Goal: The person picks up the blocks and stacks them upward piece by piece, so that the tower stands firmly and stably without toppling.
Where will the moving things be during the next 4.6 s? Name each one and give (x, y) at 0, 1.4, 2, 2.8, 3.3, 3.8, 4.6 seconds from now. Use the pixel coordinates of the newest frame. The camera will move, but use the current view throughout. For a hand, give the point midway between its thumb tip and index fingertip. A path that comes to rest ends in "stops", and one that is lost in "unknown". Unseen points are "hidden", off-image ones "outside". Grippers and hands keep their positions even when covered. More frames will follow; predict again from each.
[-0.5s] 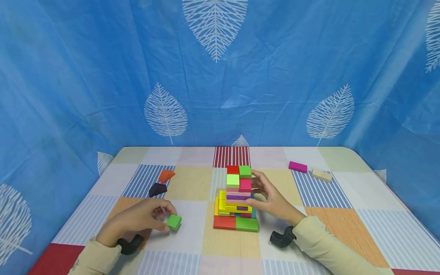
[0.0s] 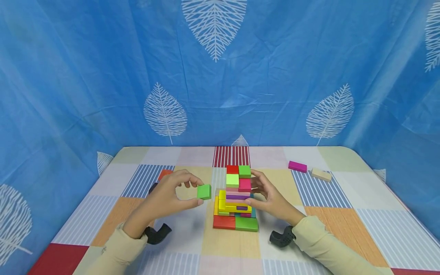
green square block: (204, 192) (246, 181) stops
left hand: (204, 195) (246, 183) (228, 175) (229, 177) (228, 177) (236, 194) (237, 200)
right hand: (247, 185) (247, 185) (254, 178) (254, 178) (259, 173) (299, 157) (334, 179)

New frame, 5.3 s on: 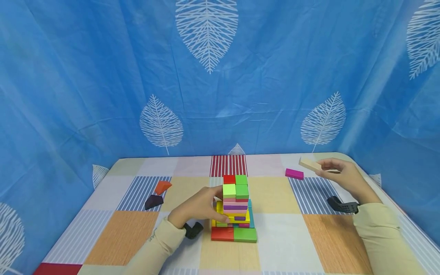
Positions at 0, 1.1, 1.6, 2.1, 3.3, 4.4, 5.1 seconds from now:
plain wooden rectangular block: (310, 164) (255, 172) (236, 175) stops
magenta rectangular block: (294, 174) (294, 174) (294, 174) (294, 174) (294, 174) (286, 165) (267, 158)
right hand: (319, 169) (265, 174) (246, 175) (244, 177) (307, 163) (295, 168) (277, 160)

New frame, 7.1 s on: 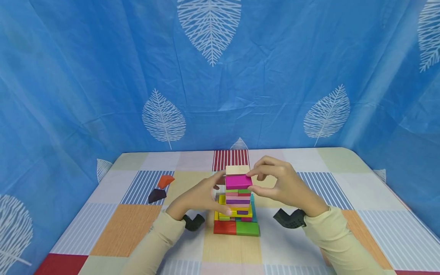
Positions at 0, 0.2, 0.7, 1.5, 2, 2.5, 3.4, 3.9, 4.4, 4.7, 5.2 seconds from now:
dark purple triangular block: (157, 196) (157, 196) (157, 196) (157, 196) (157, 194) (162, 191) (195, 177) (207, 169) (219, 165) (233, 166) (238, 167)
left hand: (236, 190) (231, 173) (233, 174) (182, 171) (156, 195) (160, 194) (193, 179) (205, 171) (217, 165) (231, 167) (240, 167)
right hand: (251, 184) (250, 175) (249, 174) (248, 177) (247, 180) (246, 179) (239, 176) (237, 175) (237, 175) (238, 174) (242, 173)

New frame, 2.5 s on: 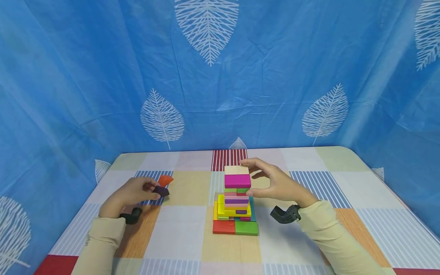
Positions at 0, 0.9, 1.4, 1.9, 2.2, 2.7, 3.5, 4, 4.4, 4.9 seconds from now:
dark purple triangular block: (161, 191) (193, 177) (206, 169) (217, 164) (232, 166) (236, 166) stops
orange triangular block: (165, 180) (165, 180) (165, 180) (165, 180) (165, 180) (165, 180) (165, 180) (165, 180) (165, 180) (179, 169)
left hand: (159, 194) (191, 179) (203, 171) (216, 165) (229, 167) (239, 167) (212, 160) (166, 174) (163, 181) (179, 170)
right hand: (244, 178) (237, 176) (236, 175) (235, 174) (236, 173) (241, 173) (243, 178) (241, 184) (242, 186) (245, 185)

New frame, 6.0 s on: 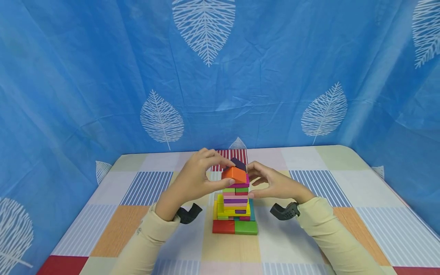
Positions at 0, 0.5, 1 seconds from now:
right hand: (246, 184) (246, 184) (246, 173)

